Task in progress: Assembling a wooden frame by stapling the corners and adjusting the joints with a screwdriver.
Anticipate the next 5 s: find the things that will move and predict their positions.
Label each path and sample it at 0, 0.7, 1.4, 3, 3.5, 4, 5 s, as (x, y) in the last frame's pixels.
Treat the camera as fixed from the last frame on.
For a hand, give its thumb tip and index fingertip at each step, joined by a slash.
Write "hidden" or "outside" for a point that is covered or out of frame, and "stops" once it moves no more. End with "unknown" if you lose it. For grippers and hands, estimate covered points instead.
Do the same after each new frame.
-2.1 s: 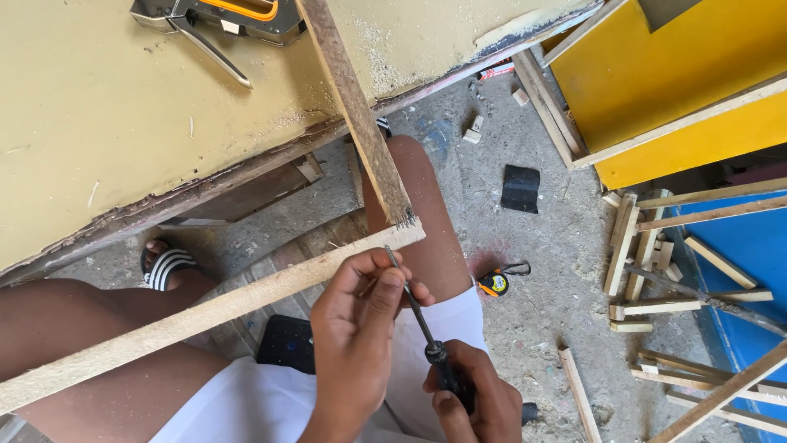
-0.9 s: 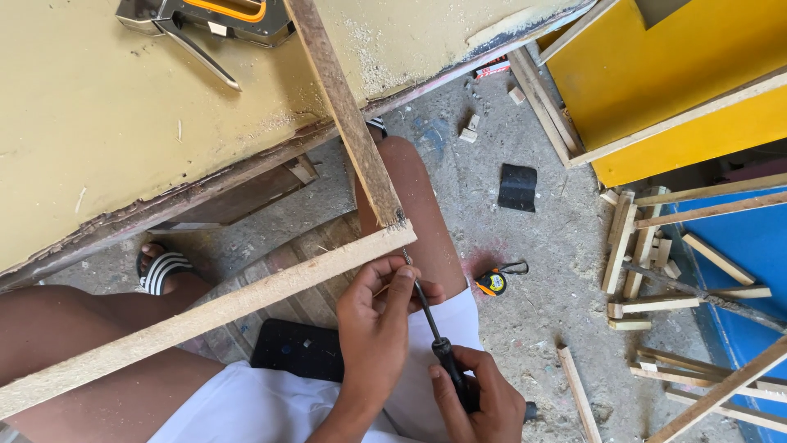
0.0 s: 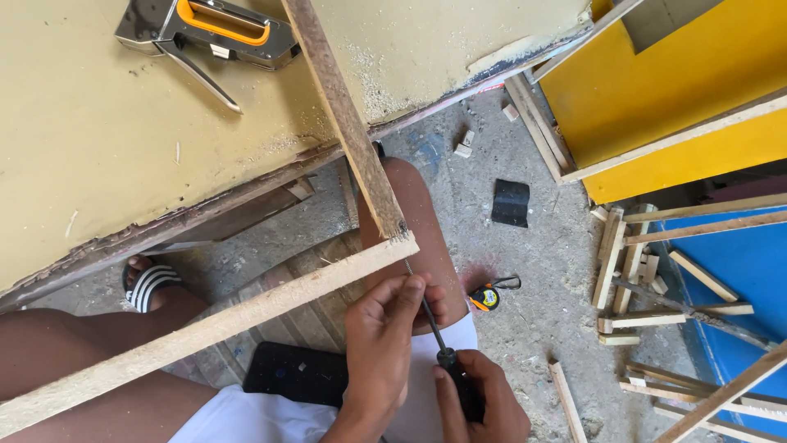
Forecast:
left hand: (418, 280)/(433, 282) (379, 239)/(373, 253) (375, 250)/(371, 258) (394, 274)/(413, 276) (378, 277)/(411, 272) (389, 278)/(415, 277) (381, 276)/(412, 268)
right hand: (441, 371)/(459, 356) (454, 353)/(434, 364) (444, 351)/(434, 386) (461, 365)/(458, 361) (449, 372)/(467, 358) (460, 354)/(452, 362) (445, 367)/(460, 357)

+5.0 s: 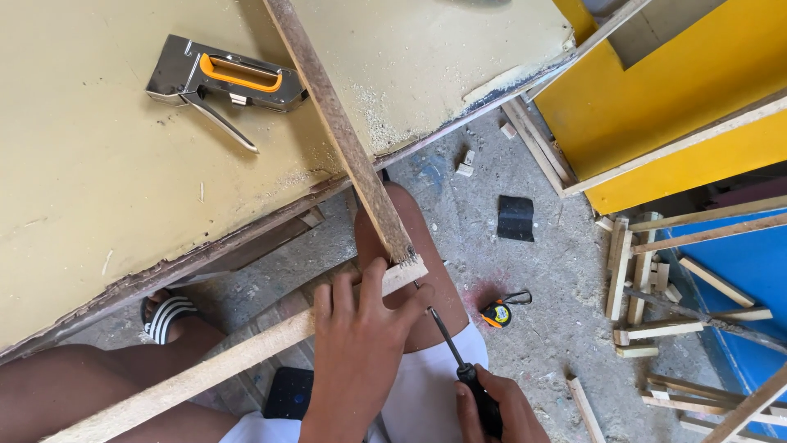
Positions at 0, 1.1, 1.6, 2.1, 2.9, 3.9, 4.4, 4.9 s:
left hand: (393, 301)/(422, 291) (389, 300)/(425, 292) (387, 284)/(416, 282) (379, 292)/(414, 292) (385, 282)/(415, 284) (386, 286)/(417, 287) (394, 280)/(418, 281) (382, 287)/(419, 286)
right hand: (459, 386)/(474, 376) (462, 387)/(439, 380) (451, 379)/(456, 365) (462, 357)/(458, 388) (469, 373)/(481, 353) (469, 383)/(457, 391) (464, 391)/(467, 382) (471, 368)/(471, 398)

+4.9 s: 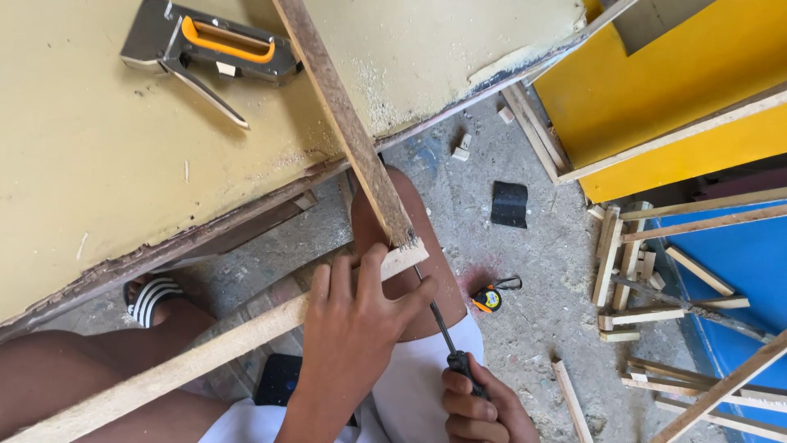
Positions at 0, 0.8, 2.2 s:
wooden frame: (407, 247) (409, 247) (396, 219)
small metal screw: (417, 271) (419, 270) (410, 245)
left hand: (384, 279)/(423, 280) (385, 272)/(419, 269) (450, 338)/(468, 333)
right hand: (469, 360)/(469, 390) (471, 366)/(469, 396) (472, 373)/(454, 378)

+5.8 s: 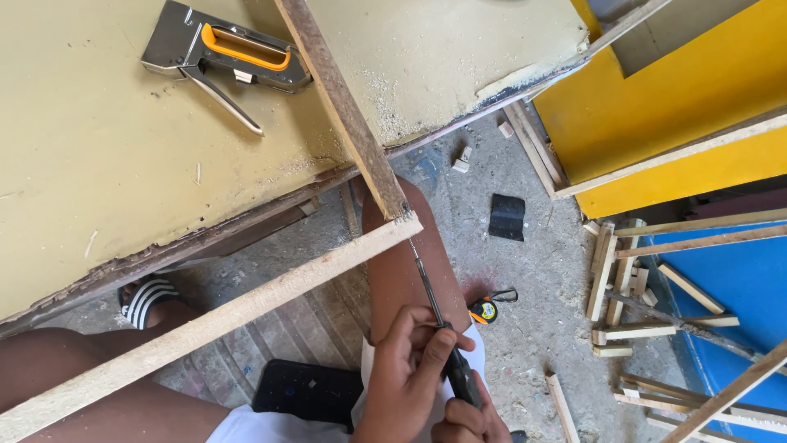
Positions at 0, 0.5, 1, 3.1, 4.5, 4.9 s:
black-handled screwdriver: (444, 330) (444, 327) (443, 326) (438, 317) stops
left hand: (450, 332)/(449, 333) (460, 330)/(459, 330) (442, 325)/(456, 324) (442, 325)/(454, 322) (443, 319)/(456, 307) (443, 321)/(452, 305)

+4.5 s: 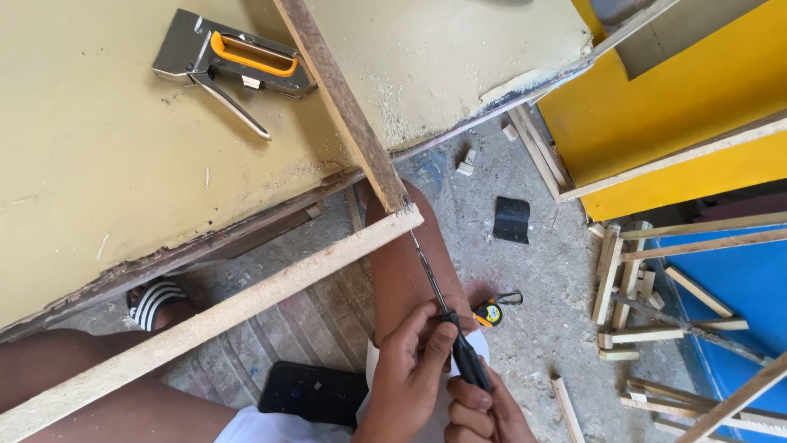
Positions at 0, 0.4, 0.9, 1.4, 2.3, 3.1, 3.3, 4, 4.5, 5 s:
black-handled screwdriver: (449, 317) (448, 314) (449, 314) (449, 312) (445, 306) (443, 311) (443, 309) (444, 305) (440, 303) (438, 310)
left hand: (451, 320)/(463, 307) (451, 322)/(460, 306) (455, 326)/(450, 315) (452, 323)/(453, 319) (447, 319)/(456, 317) (450, 321)/(455, 318) (449, 318)/(455, 319) (443, 319)/(441, 306) (437, 319)/(437, 294) (440, 321)/(449, 308)
right hand: (479, 357)/(486, 402) (472, 371)/(468, 368) (490, 347)/(463, 377) (482, 352)/(489, 404) (484, 343)/(463, 377) (467, 365)/(457, 359) (459, 365)/(459, 359) (468, 363)/(458, 371) (479, 342)/(455, 378) (471, 345)/(478, 397)

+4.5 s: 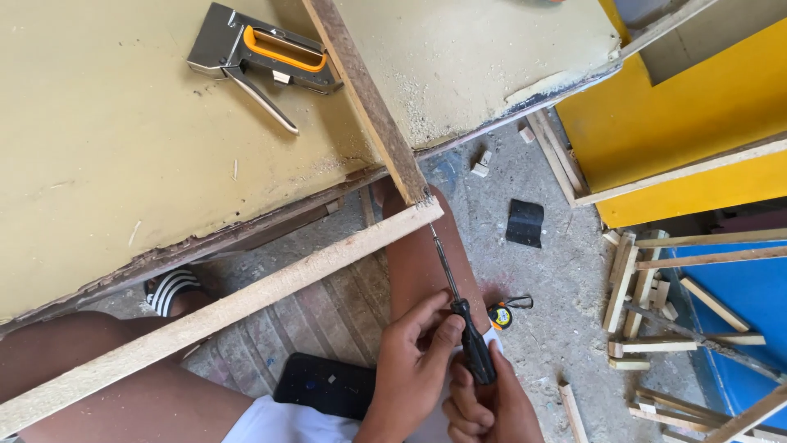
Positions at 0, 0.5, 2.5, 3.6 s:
black-handled screwdriver: (459, 304) (459, 311) (460, 368) (475, 366)
wooden frame: (421, 207) (421, 207) (420, 265) (428, 266)
left hand: (457, 319)/(457, 294) (462, 321)/(470, 309) (392, 272)/(372, 303) (403, 276)/(378, 305)
right hand: (495, 344)/(470, 379) (490, 346)/(496, 398) (470, 367)/(478, 416) (464, 376)/(472, 379)

